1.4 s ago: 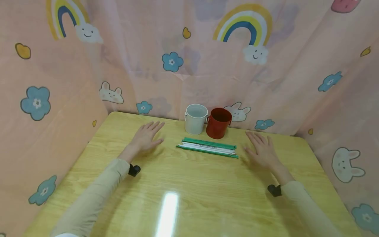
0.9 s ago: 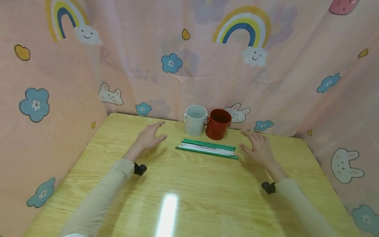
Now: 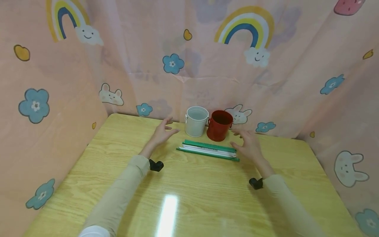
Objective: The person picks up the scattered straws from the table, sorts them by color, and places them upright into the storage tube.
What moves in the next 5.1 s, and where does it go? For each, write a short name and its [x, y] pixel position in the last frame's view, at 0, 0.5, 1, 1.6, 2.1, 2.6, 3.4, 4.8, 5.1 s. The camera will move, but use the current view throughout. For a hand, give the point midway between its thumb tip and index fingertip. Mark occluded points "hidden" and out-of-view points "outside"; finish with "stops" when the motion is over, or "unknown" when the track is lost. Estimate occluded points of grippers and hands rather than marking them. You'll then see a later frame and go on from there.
white wrapped straw with black print: [209, 149] [209, 149] [209, 149] [209, 149] [209, 149] [208, 150] [209, 150] [217, 141] [217, 133]
left hand: [181, 122] [187, 119] [192, 119] [197, 118] [199, 119] stops
right hand: [236, 136] [230, 137] [223, 140] [216, 145] [214, 149] [213, 149] [214, 151] [222, 142] [223, 136]

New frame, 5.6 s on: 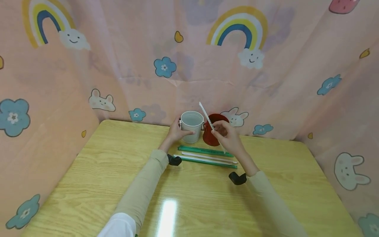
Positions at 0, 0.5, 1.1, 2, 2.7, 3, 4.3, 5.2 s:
white wrapped straw with black print: [213, 128] [209, 116] [208, 102] [211, 98] [205, 105] [203, 107] [200, 110] [200, 110]
right hand: [218, 129] [214, 118] [213, 104] [214, 100] [207, 108] [206, 109] [208, 118] [210, 130]

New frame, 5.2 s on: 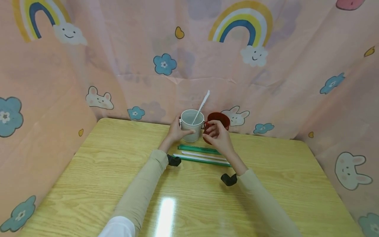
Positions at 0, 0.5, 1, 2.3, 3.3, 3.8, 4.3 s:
white wrapped straw: [208, 156] [208, 156] [208, 156] [210, 156] [212, 147] [210, 136] [207, 120]
right hand: [211, 129] [212, 135] [211, 143] [211, 154] [215, 147] [213, 136] [211, 119]

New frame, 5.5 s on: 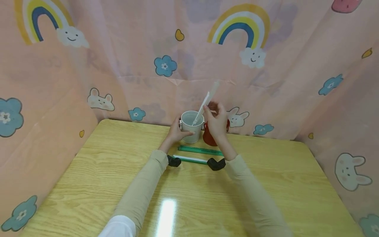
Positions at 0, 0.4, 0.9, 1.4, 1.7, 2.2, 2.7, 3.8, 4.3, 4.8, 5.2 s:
white wrapped straw: [207, 103] [205, 107] [202, 109] stops
white wrapped straw: [201, 160] [201, 160] [201, 160] [201, 160] [201, 160] [201, 160] [201, 160] [203, 159] [204, 159] [205, 158] [208, 153]
right hand: [211, 104] [209, 108] [206, 113] [207, 114] [208, 117] [208, 128] [208, 140] [207, 158] [207, 159] [209, 158] [212, 154]

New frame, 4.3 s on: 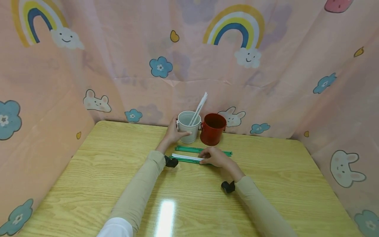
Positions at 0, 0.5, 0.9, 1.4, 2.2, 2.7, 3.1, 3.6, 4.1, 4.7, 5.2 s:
white wrapped straw: [201, 159] [202, 158] [205, 153] [205, 139] [203, 120] [203, 108] [203, 105] [205, 104] [203, 108] [202, 112] [204, 113]
right hand: [204, 159] [206, 158] [209, 154] [210, 141] [208, 120] [208, 108] [208, 105] [208, 105] [205, 111] [202, 117] [208, 122]

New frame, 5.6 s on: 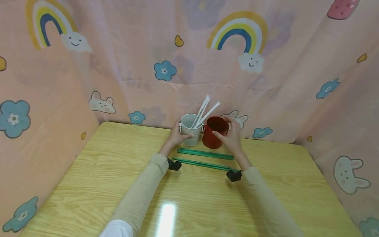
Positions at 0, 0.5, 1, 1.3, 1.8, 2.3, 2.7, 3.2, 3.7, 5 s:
green wrapped straw: [204, 165] [204, 165] [204, 165] [204, 165] [204, 165] [204, 165] [204, 164] [202, 160] [199, 156] [200, 138]
left hand: [194, 126] [191, 125] [187, 126] [195, 133] [203, 153] [205, 158] [205, 161] [203, 159] [203, 155] [203, 140]

